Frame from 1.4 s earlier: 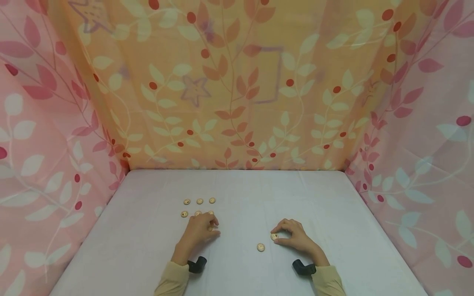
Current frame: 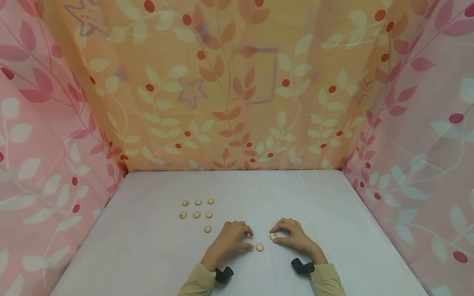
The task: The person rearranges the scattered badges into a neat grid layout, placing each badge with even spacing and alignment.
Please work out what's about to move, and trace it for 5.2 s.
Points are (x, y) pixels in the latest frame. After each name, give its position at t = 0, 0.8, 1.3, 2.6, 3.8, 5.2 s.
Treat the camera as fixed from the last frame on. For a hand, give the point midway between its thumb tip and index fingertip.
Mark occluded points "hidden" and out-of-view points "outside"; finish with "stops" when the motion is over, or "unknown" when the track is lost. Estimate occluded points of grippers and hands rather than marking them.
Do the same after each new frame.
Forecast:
round yellow badge: (260, 247) (260, 246) (260, 246) (237, 240) (209, 233) (185, 227)
left hand: (252, 244) (260, 248) (258, 249) (236, 242) (207, 235) (183, 228)

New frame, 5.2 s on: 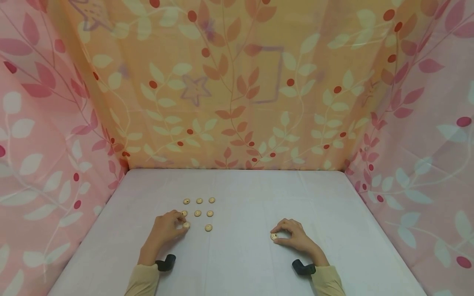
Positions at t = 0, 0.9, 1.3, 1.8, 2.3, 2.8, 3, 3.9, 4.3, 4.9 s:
round yellow badge with dark mark: (274, 236) (274, 236) (274, 236) (274, 236) (272, 234) (263, 232) (258, 230) (235, 230) (224, 227) (209, 226)

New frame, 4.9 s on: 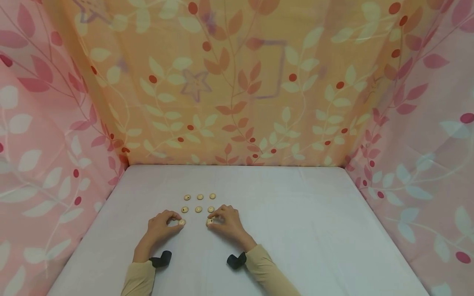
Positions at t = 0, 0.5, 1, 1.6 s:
round yellow badge with dark mark: (210, 222) (200, 223) (197, 223) (195, 223)
right hand: (207, 223) (196, 224) (193, 225) (192, 224)

